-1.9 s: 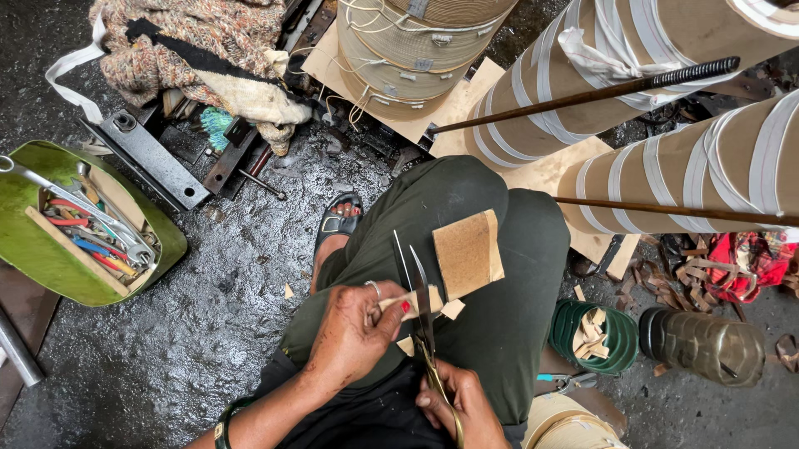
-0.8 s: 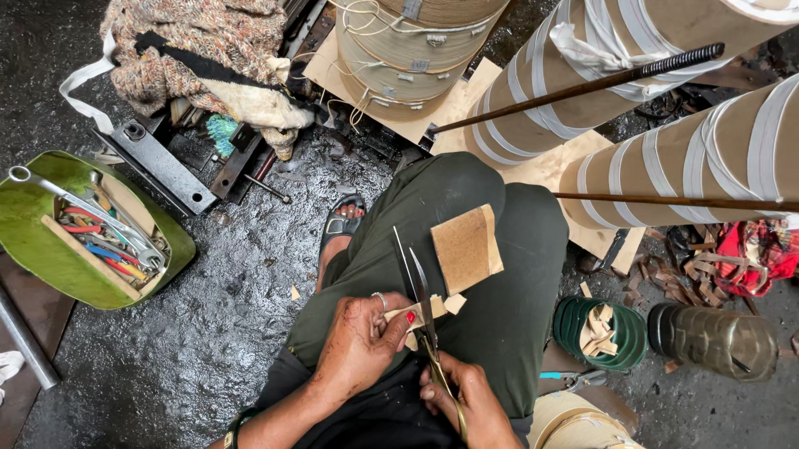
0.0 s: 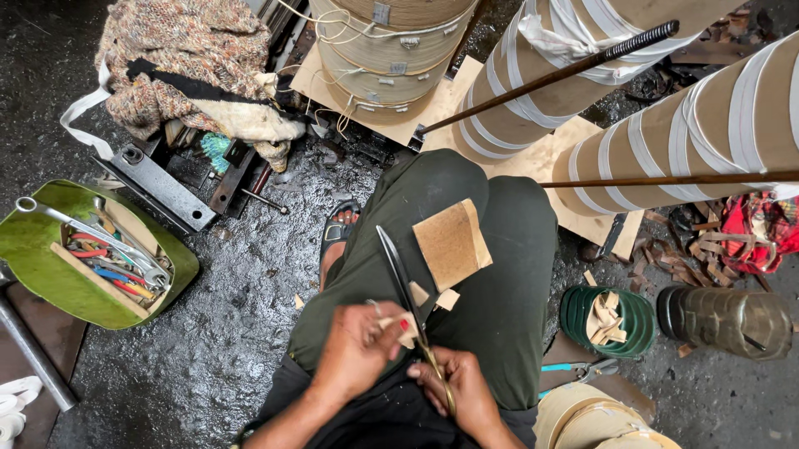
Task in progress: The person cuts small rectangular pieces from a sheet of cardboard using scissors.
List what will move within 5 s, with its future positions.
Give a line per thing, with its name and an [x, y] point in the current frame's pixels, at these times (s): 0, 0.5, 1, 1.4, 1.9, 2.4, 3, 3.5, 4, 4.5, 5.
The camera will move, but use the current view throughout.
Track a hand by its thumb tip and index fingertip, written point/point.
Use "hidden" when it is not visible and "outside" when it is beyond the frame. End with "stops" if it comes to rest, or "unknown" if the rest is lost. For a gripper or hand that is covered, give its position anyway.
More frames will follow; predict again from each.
large brass-handled scissors: [418, 334] [469, 331] [474, 328] [456, 316] [458, 310] [446, 301] [534, 326] [522, 319] [437, 340] [438, 338] [424, 328]
small folded cardboard strip: [397, 323] [385, 328] [409, 341] [411, 344] [411, 345] [414, 351] [410, 337] [395, 313] [384, 224] [394, 226] [401, 235]
left hand: [397, 318]/[405, 322] [370, 311]/[391, 328] [402, 325]/[418, 309] [409, 330]/[421, 305] [408, 330]/[421, 306] [416, 361]/[428, 310] [396, 332]/[411, 327] [386, 333]/[389, 317] [388, 261]/[378, 238] [395, 269]/[395, 280] [401, 285]/[394, 293]
right hand: [410, 370]/[420, 382] [443, 386]/[460, 368] [423, 367]/[450, 334] [422, 356]/[443, 335] [424, 354]/[445, 335] [416, 332]/[434, 324] [437, 342]/[472, 348] [479, 363]/[490, 358] [454, 403]/[449, 395] [443, 383]/[448, 392] [424, 382]/[429, 366]

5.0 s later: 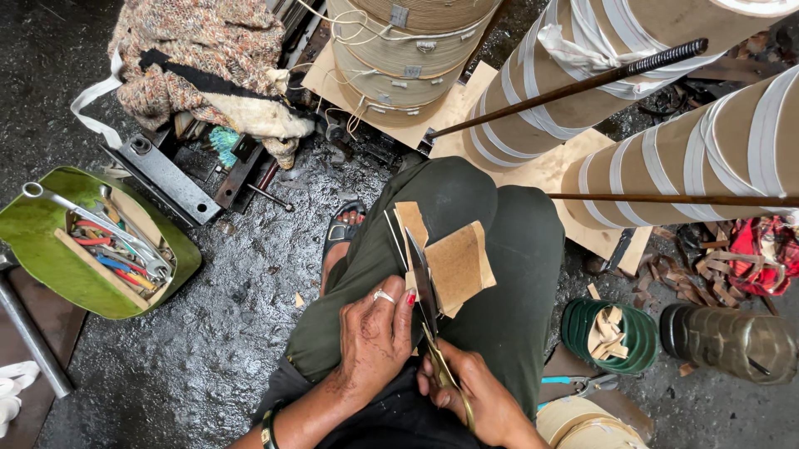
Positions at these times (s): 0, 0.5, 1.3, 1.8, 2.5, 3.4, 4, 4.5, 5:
large brass-handled scissors: [429, 334] [422, 331] [417, 329] [421, 336] [416, 343] [410, 345] [490, 327] [573, 382] [785, 380]
square brown cardboard sheet: [458, 266] [458, 266] [458, 266] [458, 266] [458, 266] [458, 266] [458, 266] [458, 266] [493, 238]
small folded cardboard strip: [411, 239] [409, 234] [402, 242] [401, 254] [389, 278] [388, 280] [408, 308] [497, 369] hidden
left hand: [409, 290]/[402, 299] [406, 293]/[404, 294] [404, 295]/[400, 299] [403, 299]/[395, 314] [402, 302]/[398, 312] [403, 302]/[397, 320] [397, 326]/[402, 324] [470, 386]/[470, 373] [464, 234]/[459, 182]
right hand: [428, 389]/[433, 373] [417, 378]/[428, 375] [412, 375]/[421, 373] [452, 401]/[398, 373] [431, 404]/[386, 348] [400, 381]/[393, 389] [438, 374]/[467, 362] [505, 399]/[533, 406] [709, 373]/[729, 392]

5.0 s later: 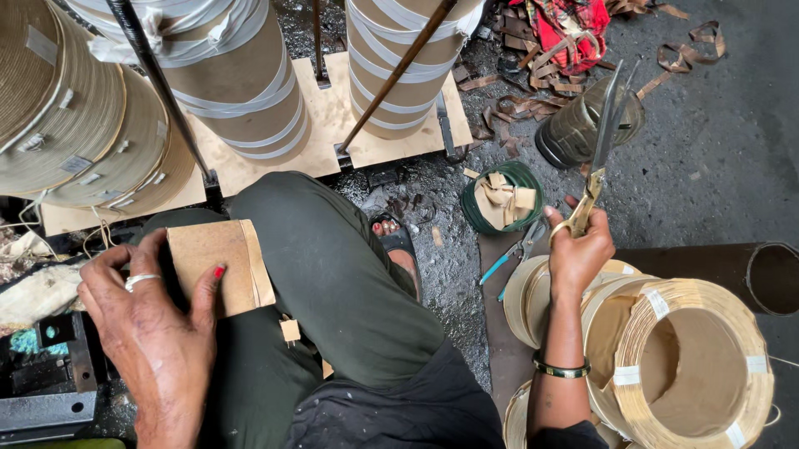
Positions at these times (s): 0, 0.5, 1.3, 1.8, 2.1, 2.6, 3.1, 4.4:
large brass-handled scissors: [594, 177] [454, 272] [315, 357] [310, 357] [311, 358] [323, 353] [322, 356] [313, 365]
square brown cardboard sheet: [221, 267] [207, 293] [228, 298] [229, 296] [230, 295] [247, 302] [257, 304] [253, 311]
left hand: [217, 273]/[158, 238] [183, 314]/[168, 306] [186, 330]/[186, 332] [186, 333]/[198, 318] [188, 332]/[207, 317] [200, 336]/[207, 321] [206, 337]/[213, 324] [222, 350]/[220, 381]
right hand: [549, 210]/[569, 214] [465, 343]/[440, 324] [342, 418]/[356, 392] [325, 409]/[346, 396] [327, 408]/[343, 399] [336, 402]/[345, 400] [331, 400]/[341, 404] [319, 413]/[331, 404]

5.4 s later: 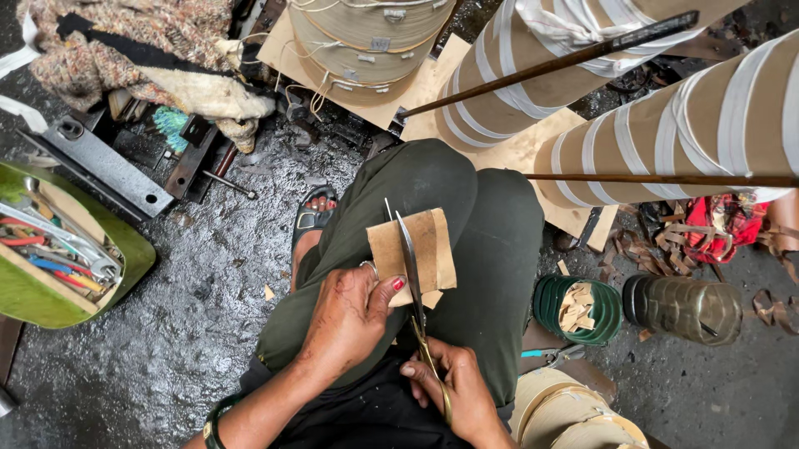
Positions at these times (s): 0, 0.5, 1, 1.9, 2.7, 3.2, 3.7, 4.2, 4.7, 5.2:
large brass-handled scissors: [418, 327] [416, 324] [412, 320] [410, 327] [415, 310] [412, 296] [414, 305] [412, 283] [417, 267] [417, 274]
square brown cardboard sheet: [412, 257] [411, 256] [408, 255] [415, 278] [424, 283] [417, 275] [421, 287] [423, 277] [431, 265] [448, 260]
left hand: [397, 277]/[373, 301] [398, 278]/[380, 300] [389, 241]/[380, 236] [392, 259]/[389, 249] [402, 270]/[398, 261] [401, 264]/[398, 259] [409, 268]/[408, 277] [408, 256]/[408, 266] [416, 243]/[416, 253] [408, 247]/[413, 251]
right hand: [403, 363]/[412, 373] [401, 359]/[409, 368] [398, 355]/[406, 371] [393, 360]/[397, 364] [393, 353]/[394, 353] [390, 346]/[390, 350] [392, 355]/[391, 340] [395, 340]/[392, 336] [403, 323]/[394, 325] [407, 322]/[404, 329]

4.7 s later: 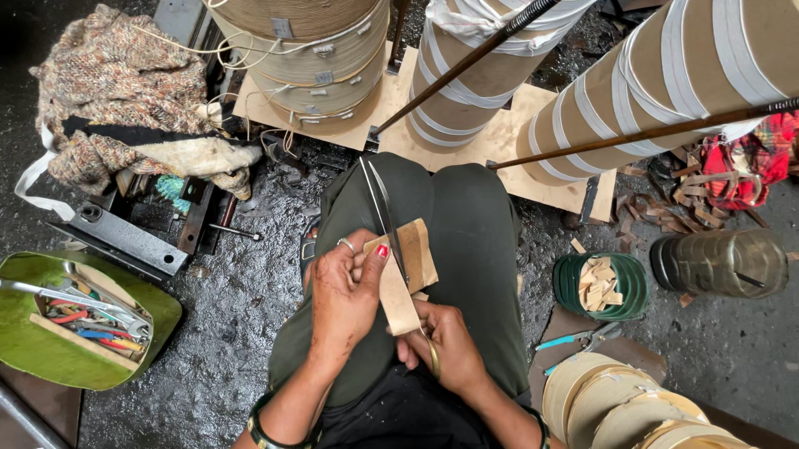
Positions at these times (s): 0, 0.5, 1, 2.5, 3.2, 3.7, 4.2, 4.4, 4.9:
large brass-handled scissors: [402, 269] [403, 276] [430, 275] [399, 308] [402, 308] [397, 307] [393, 306] [393, 309] [386, 303]
square brown cardboard sheet: [407, 264] [423, 256] stops
long rectangular cardboard strip: hidden [388, 293] [408, 309] [367, 283] [369, 271] [373, 283] [376, 297] [378, 295] [373, 303]
left hand: [385, 247]/[389, 257] [380, 253]/[387, 255] [377, 287]/[402, 257] [362, 248]/[357, 260] [359, 254]/[353, 263] [365, 262]/[357, 273] [365, 272]/[365, 282] [365, 270]/[367, 280] [365, 266]/[368, 273]
right hand: [399, 326]/[392, 329] [403, 324]/[401, 332] [417, 336]/[411, 339] [416, 372]/[403, 356] [395, 356]/[403, 361] [393, 357]/[394, 356] [381, 359]/[391, 350] [379, 353]/[389, 352] [372, 354]/[389, 350]

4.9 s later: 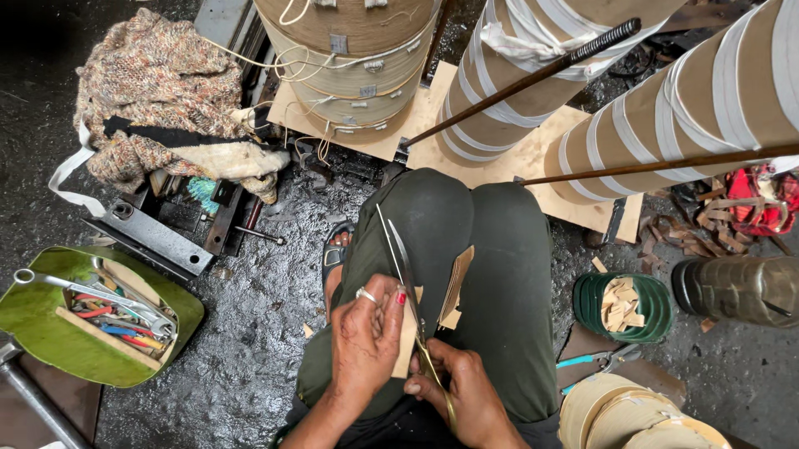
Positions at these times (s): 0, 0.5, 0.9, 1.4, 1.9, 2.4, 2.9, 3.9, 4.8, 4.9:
large brass-handled scissors: [417, 329] [416, 330] [418, 331] [415, 330] [418, 342] [433, 331] [471, 300] [475, 354] [479, 331] [491, 348]
long rectangular cardboard strip: [407, 333] [410, 331] [413, 337] [409, 329] [413, 334] [405, 333] [423, 339] hidden [433, 352] [435, 354]
left hand: [399, 295]/[402, 302] [398, 295]/[402, 302] [401, 301]/[404, 308] [398, 296]/[400, 301] [400, 305]/[403, 308] [387, 296]/[390, 297] [402, 320]/[406, 317] [429, 361]/[440, 350] [417, 356]/[419, 352] [418, 360]/[419, 354]
right hand: [403, 383]/[420, 379] [400, 378]/[415, 381] [399, 385]/[419, 381] [395, 378]/[416, 381] [400, 390]/[421, 384] [418, 397]/[442, 377] [439, 343]/[454, 335] [456, 363]/[469, 342] [442, 357]/[460, 345] [441, 357]/[461, 348]

